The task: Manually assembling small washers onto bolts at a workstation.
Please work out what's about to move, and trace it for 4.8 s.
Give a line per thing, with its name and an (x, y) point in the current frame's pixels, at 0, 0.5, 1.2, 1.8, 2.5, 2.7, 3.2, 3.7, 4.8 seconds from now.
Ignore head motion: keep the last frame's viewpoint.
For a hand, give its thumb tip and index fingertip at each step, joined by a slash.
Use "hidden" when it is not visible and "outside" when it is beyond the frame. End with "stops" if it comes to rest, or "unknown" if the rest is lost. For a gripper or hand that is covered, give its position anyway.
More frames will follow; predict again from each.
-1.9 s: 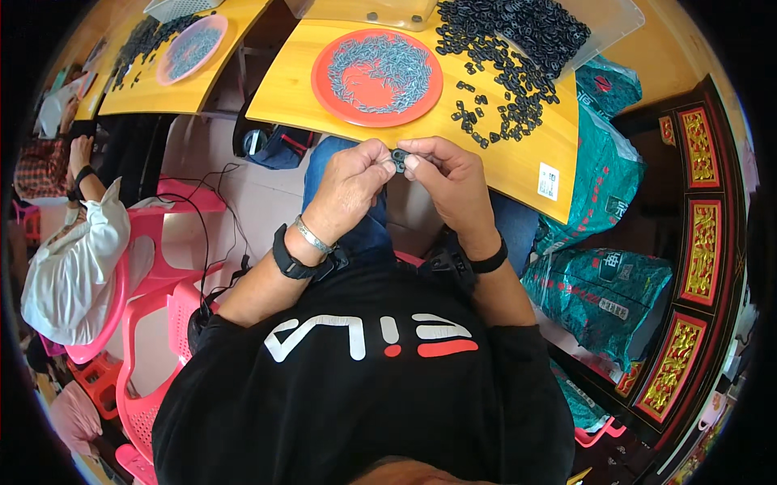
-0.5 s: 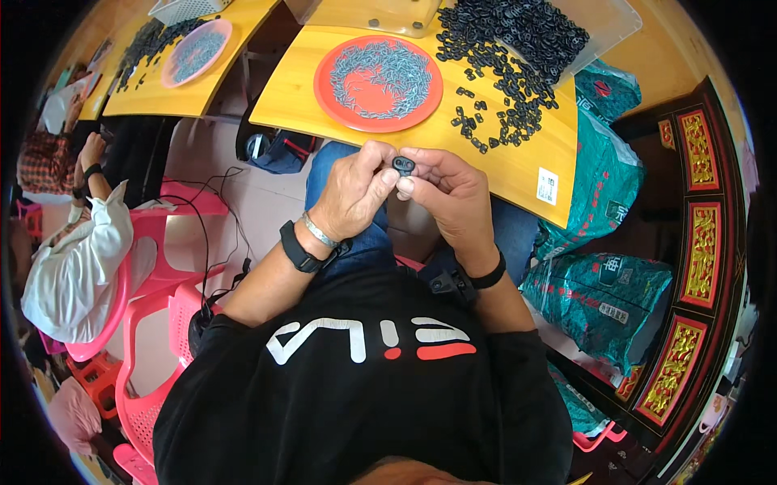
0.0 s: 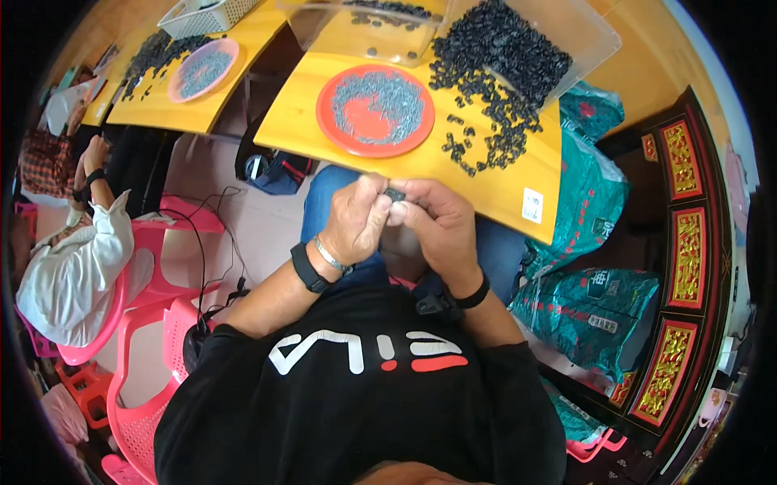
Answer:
small black plastic insert: hidden hidden hidden (453, 117) (370, 163) (371, 162) (352, 154) (352, 149) (367, 161)
left hand: (388, 196)/(386, 190) (390, 182)/(385, 172) (385, 178)/(380, 175) (377, 173)/(372, 177) (364, 162)/(369, 172) (366, 161)/(371, 172) (347, 149)/(351, 161) (345, 152)/(350, 159) (362, 166)/(360, 169)
right hand: (397, 211)/(394, 187) (427, 11)/outside (465, 124)/(467, 119) (464, 122)/(463, 118) (376, 165)/(374, 163) (375, 166)/(375, 160) (378, 121)/(381, 115) (373, 117)/(380, 115) (375, 148)/(372, 155)

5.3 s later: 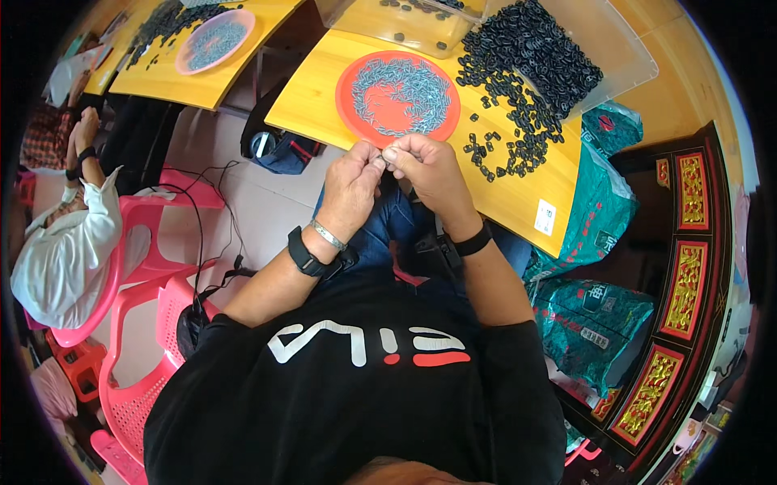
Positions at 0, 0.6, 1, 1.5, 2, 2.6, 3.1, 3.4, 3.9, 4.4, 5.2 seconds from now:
black oval plastic shell: hidden hidden hidden hidden (479, 85) (461, 114) (427, 130) (408, 145) (397, 159) (393, 160) (406, 176)
left hand: (381, 160)/(380, 169) (377, 161)/(377, 168) (378, 160)/(377, 167) (385, 164)/(382, 172) (388, 165)/(385, 171) (386, 166)/(384, 174) (387, 167)/(384, 173) (390, 167)/(387, 174) (388, 168)/(386, 175) (386, 166)/(385, 175) (400, 185)/(394, 173)
right hand: (389, 153)/(388, 159) (390, 155)/(384, 154) (443, 108)/(442, 102) (463, 80)/(462, 79) (481, 88)/(478, 79) (472, 117)/(459, 107) (437, 133)/(426, 120) (417, 150)/(408, 139) (407, 160)/(397, 153) (394, 178)/(392, 157) (410, 190)/(402, 163)

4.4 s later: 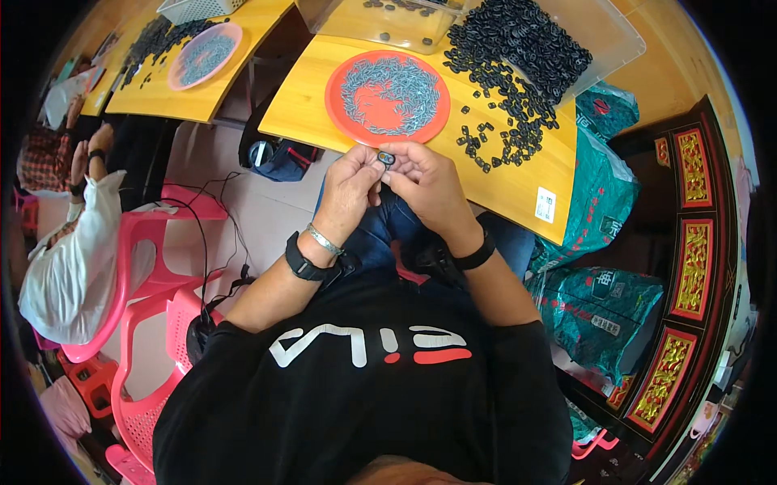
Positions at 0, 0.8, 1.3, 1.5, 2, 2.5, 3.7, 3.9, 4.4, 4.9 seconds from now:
black oval plastic shell: (385, 158) (397, 172) (393, 178) (393, 179) hidden hidden hidden hidden hidden hidden
left hand: (379, 164)/(379, 173) (393, 181)/(386, 170) (391, 183)/(382, 177) (392, 180)/(386, 176) (388, 165)/(385, 160) (391, 168)/(385, 167) (351, 141)/(352, 125) (349, 141)/(354, 125) (348, 141)/(355, 126) (344, 142)/(352, 133)
right hand: (387, 175)/(384, 154) (403, 185)/(393, 160) (400, 195)/(389, 168) (399, 192)/(388, 172) (444, 0)/outside (484, 83)/(484, 82) (415, 86)/(410, 77) (424, 84)/(424, 83) (437, 88)/(432, 86) (454, 77)/(454, 79)

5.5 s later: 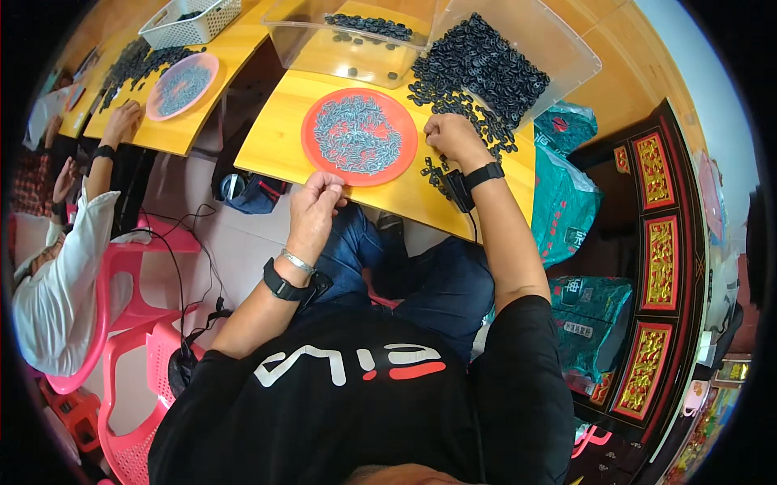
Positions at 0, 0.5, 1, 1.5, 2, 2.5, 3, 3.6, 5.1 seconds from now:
small black plastic insert: hidden hidden (366, 179) (350, 189) (352, 193) (355, 196) (351, 194) (342, 186) (339, 184)
left hand: (334, 187)/(342, 184) (338, 187)/(344, 185) (344, 188)/(354, 187) (343, 190)/(348, 195) (347, 188)/(354, 200) (350, 192)/(357, 203) (351, 194)/(354, 202) (337, 187)/(343, 192) (336, 184)/(340, 191)
right hand: (430, 140)/(432, 133) (433, 138)/(432, 131) (373, 179)/(367, 175) (365, 187)/(359, 176) (360, 199)/(359, 194) (360, 196)/(358, 198) (359, 197)/(356, 194) (387, 128)/(390, 126) (377, 123)/(378, 118)

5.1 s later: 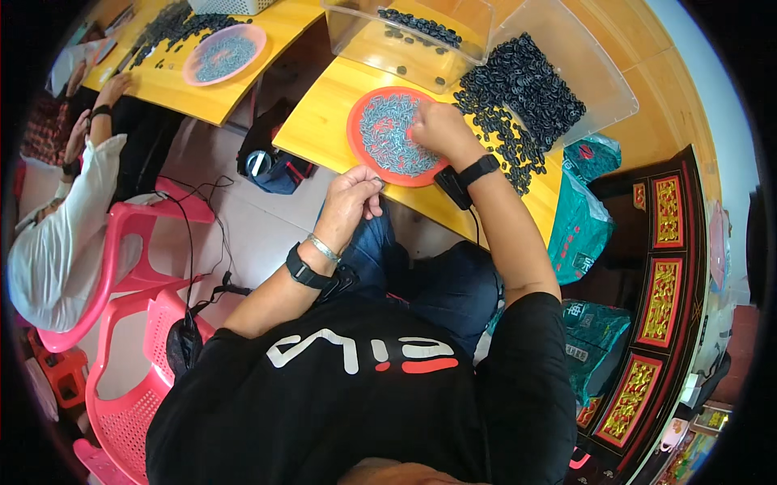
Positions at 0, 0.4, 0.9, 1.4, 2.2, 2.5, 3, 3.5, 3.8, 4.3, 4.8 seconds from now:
small black plastic insert: (380, 181) (398, 184) (450, 174) (434, 173) (428, 176) (425, 180) (422, 176) (419, 187) (418, 190) (424, 181) (415, 176)
left hand: (377, 180)/(380, 188) (395, 182)/(397, 189) (448, 174)/(448, 183) (434, 178)/(430, 185) (428, 182)/(422, 189) (427, 184)/(422, 192) (422, 179)/(421, 190) (419, 191)/(416, 202) (419, 193)/(418, 201) (424, 184)/(421, 192) (413, 177)/(411, 186)
right hand: (421, 126)/(422, 121) (472, 152)/(465, 147) (474, 166)/(464, 163) unknown

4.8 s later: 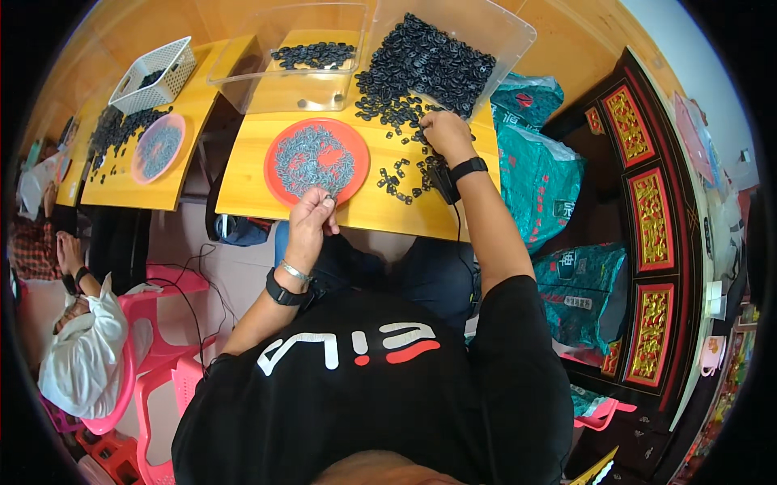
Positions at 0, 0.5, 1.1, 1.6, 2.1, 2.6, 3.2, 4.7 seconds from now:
black oval plastic shell: hidden hidden (377, 146) (355, 170) (344, 183) (341, 190) (340, 193) (345, 208)
left hand: (328, 199)/(330, 207) (325, 203)/(327, 211) (334, 198)/(337, 206) (336, 193)/(339, 203) (338, 197)/(337, 209) (336, 200)/(339, 211) (334, 200)/(336, 211) (343, 219)/(337, 202)
right hand: (430, 127)/(423, 122) (423, 131)/(416, 125) (387, 146)/(376, 139) (364, 172)/(355, 161) (356, 184)/(346, 175) (352, 188)/(344, 182) (345, 207)/(341, 189) (355, 222)/(344, 200)

